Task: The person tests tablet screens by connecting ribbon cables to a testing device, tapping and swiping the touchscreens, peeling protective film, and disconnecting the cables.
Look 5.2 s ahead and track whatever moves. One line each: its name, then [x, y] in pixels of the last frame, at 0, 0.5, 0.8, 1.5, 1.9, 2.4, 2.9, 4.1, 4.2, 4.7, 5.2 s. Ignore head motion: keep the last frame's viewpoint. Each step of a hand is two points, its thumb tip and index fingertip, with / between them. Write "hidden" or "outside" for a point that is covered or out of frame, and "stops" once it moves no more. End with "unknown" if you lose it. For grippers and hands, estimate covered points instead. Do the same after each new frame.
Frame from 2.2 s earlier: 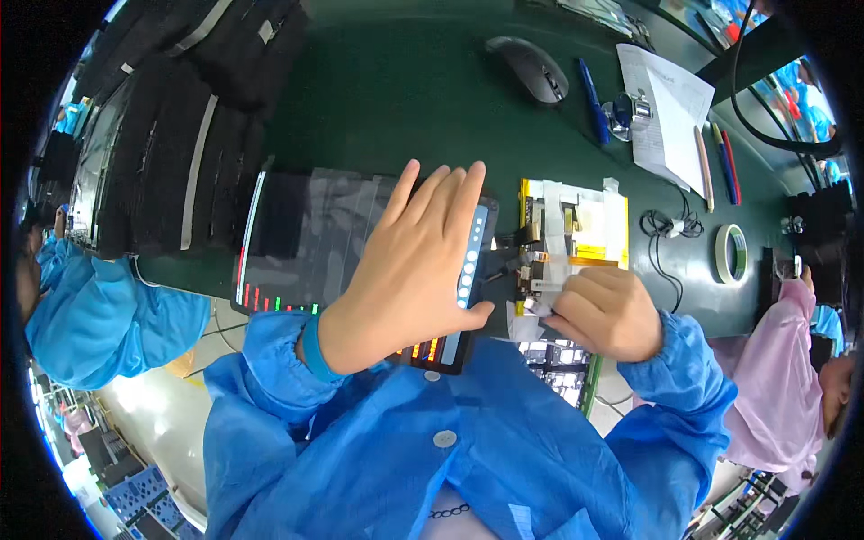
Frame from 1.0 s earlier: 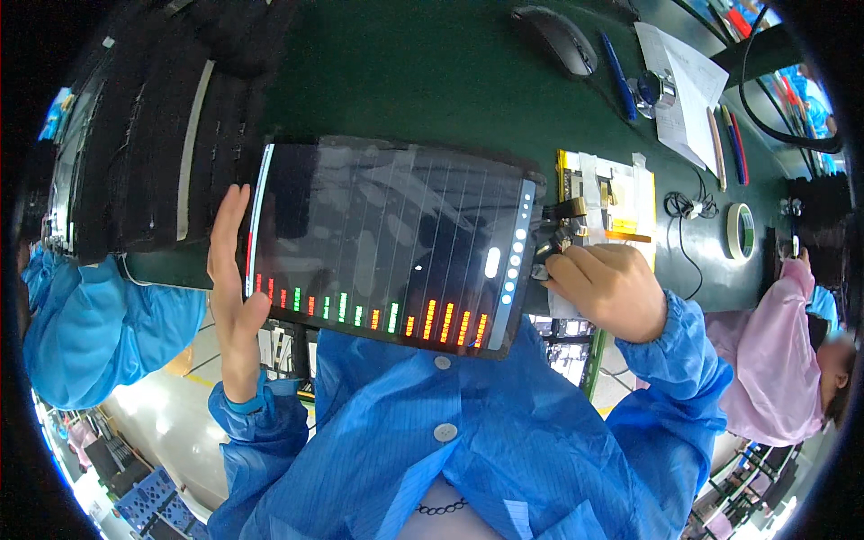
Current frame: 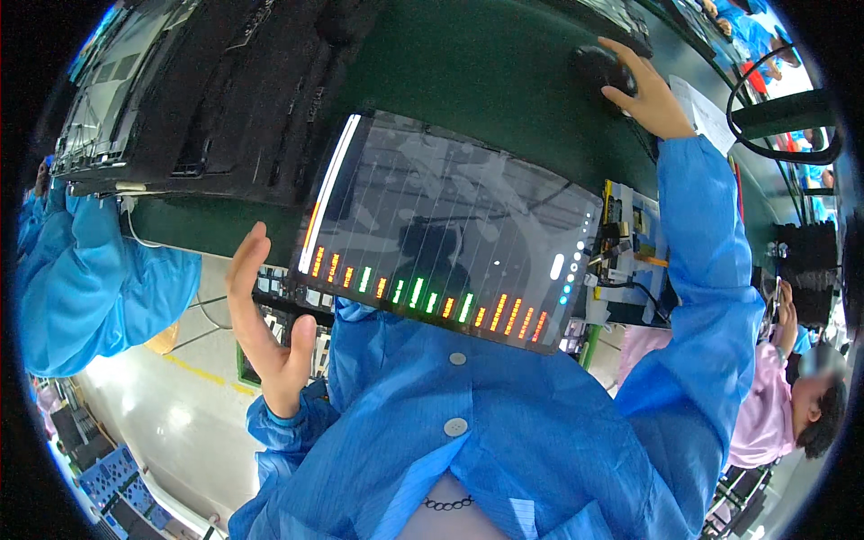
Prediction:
tablet screen panel: [448, 229] [448, 229] [448, 229] [448, 229] [432, 229] [428, 240] [462, 222] [462, 222] [462, 222] [462, 222] [451, 227]
black USB cable with adapter plug: [594, 281] [594, 281] [594, 281] [594, 281] [584, 278] [648, 283] [689, 287] stops
left hand: [311, 313]/[257, 239] [306, 302]/[259, 242] [314, 304]/[269, 245] [438, 304]/[415, 193] [566, 277]/[596, 165] [554, 292]/[575, 178] [529, 360]/[563, 310] [597, 236]/[601, 233] [596, 234]/[601, 230] [594, 200]/[635, 157] [461, 340]/[492, 269]
right hand: [608, 86]/[603, 38] [597, 81]/[596, 42] [598, 83]/[597, 47] [630, 124]/[638, 87] [590, 294]/[597, 283] [671, 260]/[678, 254] [621, 235]/[614, 238] [617, 276]/[622, 254] [617, 276]/[621, 253] [622, 282]/[621, 256] [561, 364]/[595, 318]

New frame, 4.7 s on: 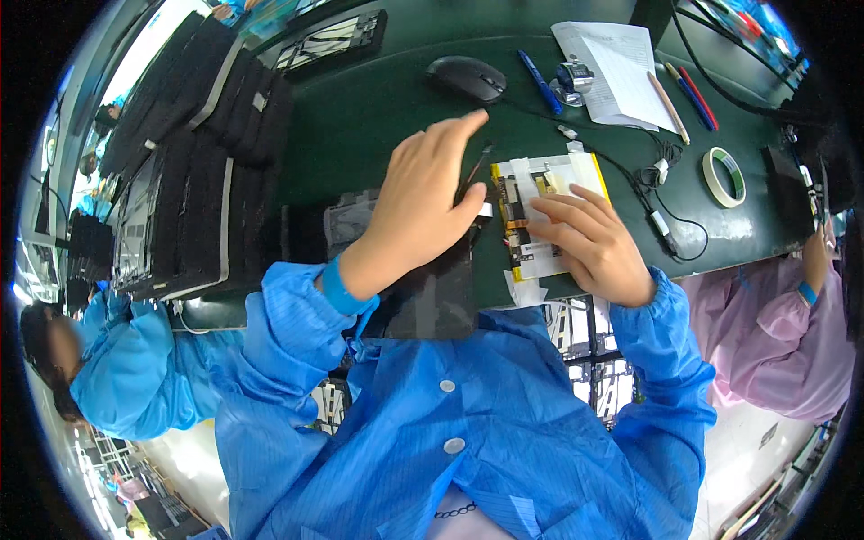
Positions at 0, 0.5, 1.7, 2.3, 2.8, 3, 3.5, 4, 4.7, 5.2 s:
tablet screen panel: [385, 267] [367, 265] [387, 243] [396, 253] [399, 257] [399, 258] [390, 255] [380, 256] [431, 33] [405, 16]
blue marker pen: [540, 82] [540, 82] hidden [588, 253] [576, 350] [578, 352] [558, 348] [516, 370] [487, 10] [529, 69]
left hand: [472, 191]/[481, 131] [389, 352]/[386, 287] [460, 287]/[488, 211] [452, 340]/[444, 222] [448, 351]/[448, 224] [448, 350]/[449, 222] [343, 347]/[277, 253] [339, 339]/[273, 261] [395, 63]/[358, 30] [398, 41]/[349, 21]
right hand: [566, 255]/[537, 229] [484, 356]/[475, 300] [545, 71]/[539, 58] [521, 255]/[529, 227] [512, 287]/[524, 313] [512, 290]/[524, 317] [552, 273]/[543, 261] [504, 308]/[510, 286] [497, 23]/[509, 6] [529, 45]/[510, 36]

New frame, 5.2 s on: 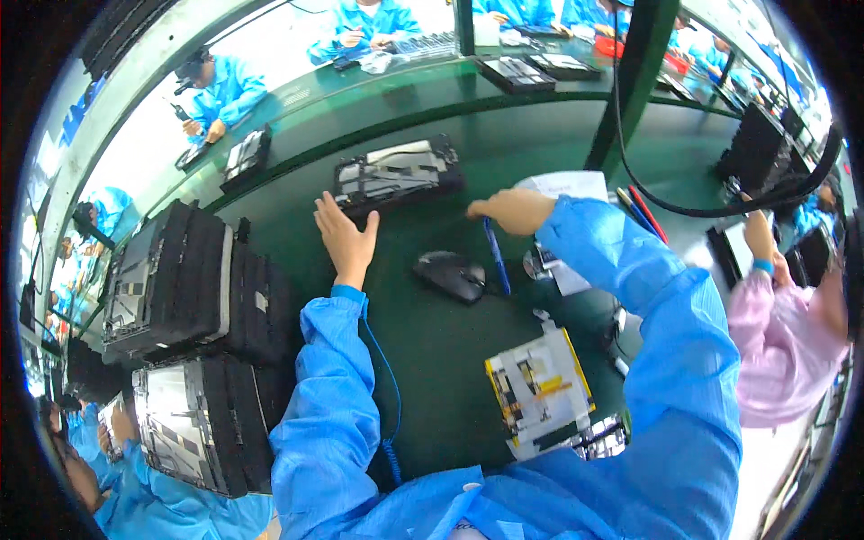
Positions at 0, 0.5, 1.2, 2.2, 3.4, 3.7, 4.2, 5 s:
tablet screen panel: [173, 425] [173, 425] [188, 413] [349, 462] [387, 438] [385, 437] [381, 438] [396, 443]
left hand: [375, 213]/[326, 191] [395, 278]/[349, 244] [145, 435]/[141, 423] outside/[250, 479] [313, 456]/[302, 470] [314, 458]/[304, 474] [312, 470]/[317, 457] [343, 481]/[341, 453]
right hand: [497, 213]/[478, 203] [496, 204]/[488, 171] [235, 428]/[233, 355] [542, 396]/[522, 329] [482, 420]/[475, 373] [452, 438]/[431, 404] [446, 436]/[415, 415] [495, 379]/[486, 378]

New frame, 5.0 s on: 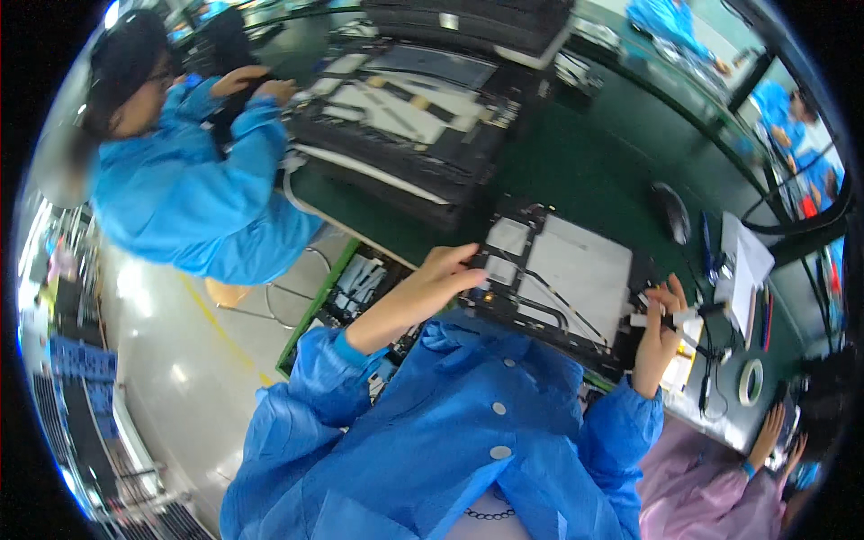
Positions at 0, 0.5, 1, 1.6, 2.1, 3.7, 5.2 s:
tablet screen panel: [556, 281] [553, 288] [568, 279] [638, 344] [583, 292] [563, 286] [563, 286]
left hand: [483, 271]/[482, 253] [482, 225]/[490, 246] [529, 221]/[532, 231] [558, 331]/[608, 352] [496, 260]/[546, 255] [645, 307]/[636, 303] [666, 297]/[650, 304]
right hand: [653, 303]/[649, 296] [656, 296]/[648, 283] [649, 359]/[626, 331] [737, 272]/[710, 265] [666, 327]/[657, 320] [678, 342]/[688, 322] [601, 389]/[619, 360]

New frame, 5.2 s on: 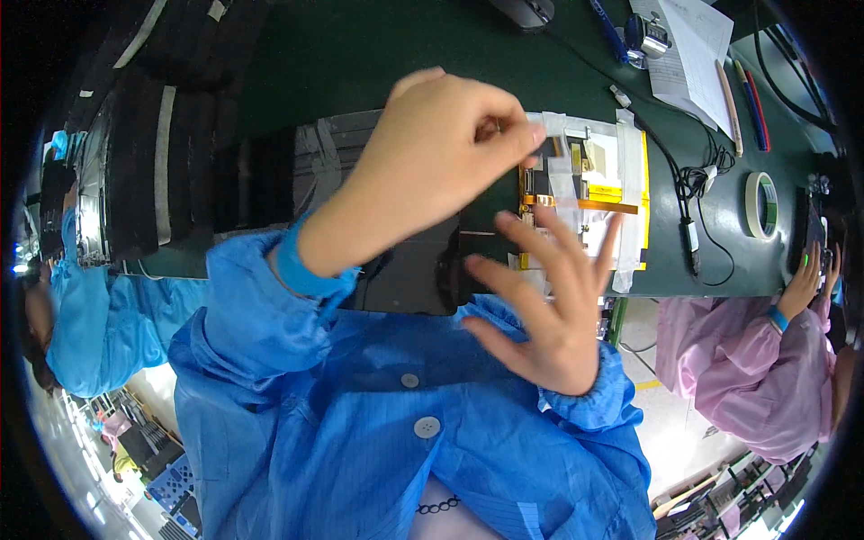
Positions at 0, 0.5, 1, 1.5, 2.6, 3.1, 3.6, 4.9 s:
left hand: [532, 129]/[515, 149] [493, 168]/[477, 167] [494, 173]/[479, 174] [491, 174]/[475, 172] [516, 187]/[509, 169] [493, 237]/[499, 228] [534, 212]/[553, 193] [512, 199]/[517, 193]
right hand: [484, 316]/[483, 271] [601, 196]/[605, 174] [609, 202]/[604, 184] [608, 203]/[601, 186] [564, 218]/[554, 184] [614, 265]/[625, 257] [570, 204]/[578, 199] [592, 220]/[591, 203]

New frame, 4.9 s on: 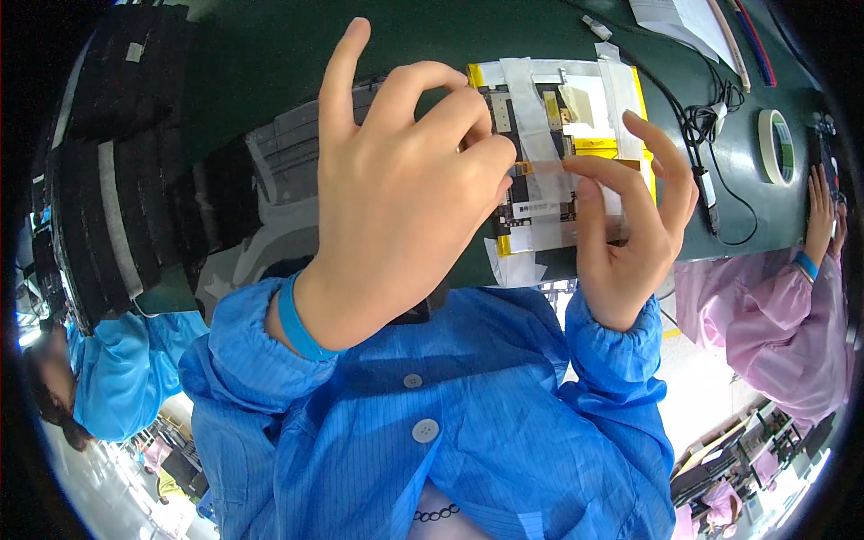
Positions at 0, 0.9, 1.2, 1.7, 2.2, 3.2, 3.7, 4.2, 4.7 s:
tablet screen panel: [300, 209] [300, 209] [300, 209] [300, 209] [305, 222] [297, 219] [255, 243] [297, 222] [312, 215]
left hand: [481, 172]/[484, 165] [477, 167]/[478, 162] [494, 188]/[497, 155] [210, 286]/[189, 237] [204, 287]/[178, 250] [304, 316]/[202, 272] [277, 333]/[217, 299] [188, 209]/[169, 170] [174, 183]/[177, 173]
right hand: [584, 182]/[579, 163] [541, 206]/[532, 175] [573, 160]/[570, 127] [603, 103]/[581, 84] [618, 115]/[593, 90] [384, 324]/[345, 251] [414, 339]/[436, 262] [429, 349]/[451, 280] [496, 283]/[473, 232]

